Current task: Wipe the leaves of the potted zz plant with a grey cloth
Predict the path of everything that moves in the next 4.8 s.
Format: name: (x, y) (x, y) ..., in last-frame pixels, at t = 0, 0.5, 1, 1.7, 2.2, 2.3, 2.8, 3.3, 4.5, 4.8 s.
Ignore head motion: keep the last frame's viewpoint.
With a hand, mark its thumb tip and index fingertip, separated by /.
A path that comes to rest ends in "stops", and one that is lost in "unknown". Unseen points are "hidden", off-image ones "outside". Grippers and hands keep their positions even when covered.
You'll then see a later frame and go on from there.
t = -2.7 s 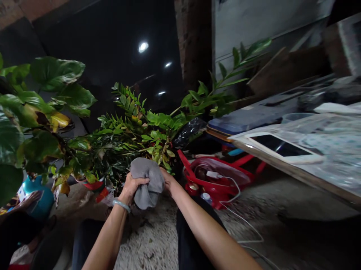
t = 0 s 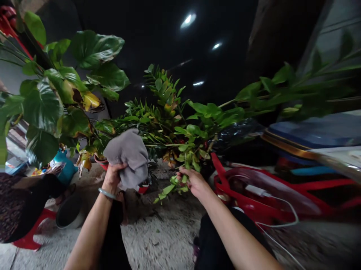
grey cloth: (129, 157) (135, 152) (145, 154) (138, 161) (130, 150) (140, 177) (136, 164) (140, 153) (121, 159) (117, 160)
left hand: (127, 165)/(123, 155) (133, 160)/(129, 151) (140, 160)/(136, 151) (139, 167)/(135, 160) (131, 157)/(127, 152) (140, 177)/(137, 170) (136, 168)/(133, 161) (139, 159)/(135, 153) unknown

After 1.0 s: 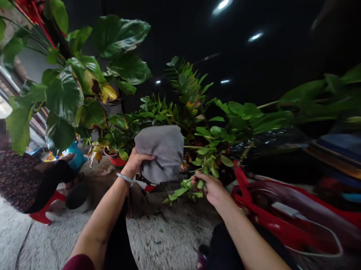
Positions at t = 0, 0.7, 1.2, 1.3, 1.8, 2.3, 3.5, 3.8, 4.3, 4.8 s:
grey cloth: (161, 152) (152, 158) (145, 146) (152, 175) (150, 161) (155, 150) (134, 154) (130, 154) (143, 137) (157, 129)
left hand: (156, 158)/(151, 148) (152, 164)/(148, 157) (145, 154)/(141, 147) (152, 175)/(149, 167) (150, 165)/(146, 157) (154, 156)/(150, 149) unknown

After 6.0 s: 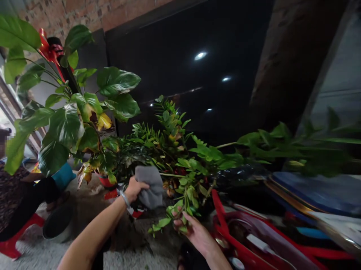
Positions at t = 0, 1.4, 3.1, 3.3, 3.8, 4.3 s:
grey cloth: (149, 186) (124, 174) (125, 209) (126, 211) (126, 219) (142, 181)
left hand: (148, 188)/(145, 180) (121, 181)/(122, 175) (121, 223)/(120, 206) (122, 228)/(122, 208) (120, 207)/(118, 194) (121, 201)/(119, 195)
right hand: (180, 213)/(179, 210) (163, 186)/(159, 187) (127, 214)/(129, 212) (123, 215)/(128, 211) (124, 216)/(124, 212) (140, 179)/(144, 175)

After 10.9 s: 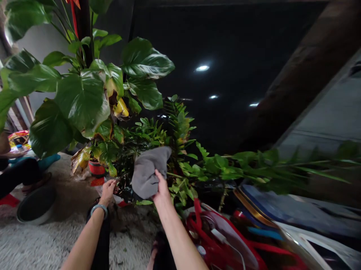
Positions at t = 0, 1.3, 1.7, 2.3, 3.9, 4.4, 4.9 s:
grey cloth: (150, 173) (128, 173) (133, 197) (153, 184) (129, 171) (144, 168) (155, 168)
right hand: (153, 170)/(150, 172) (131, 172)/(132, 170) (136, 192)/(138, 187) (160, 177)/(157, 175) (131, 173)/(131, 171) (148, 169)/(146, 169) (159, 169)/(158, 169)

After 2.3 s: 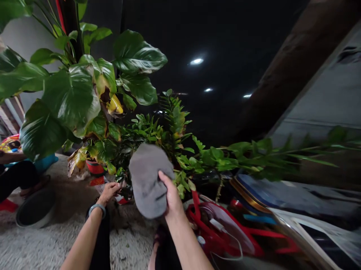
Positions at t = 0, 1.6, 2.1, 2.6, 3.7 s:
grey cloth: (150, 180) (126, 169) (141, 165) (152, 164) (148, 165)
right hand: (157, 173)/(154, 171) (128, 171)/(128, 169) (145, 166)/(144, 166) (156, 165)/(155, 165) (150, 171)/(150, 169)

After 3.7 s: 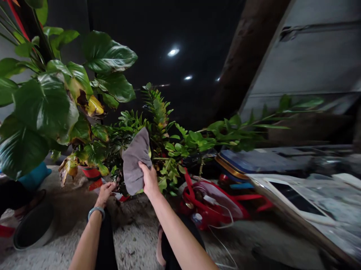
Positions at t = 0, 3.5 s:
grey cloth: (136, 160) (150, 156)
right hand: (139, 166)/(139, 164) (149, 160)/(152, 152)

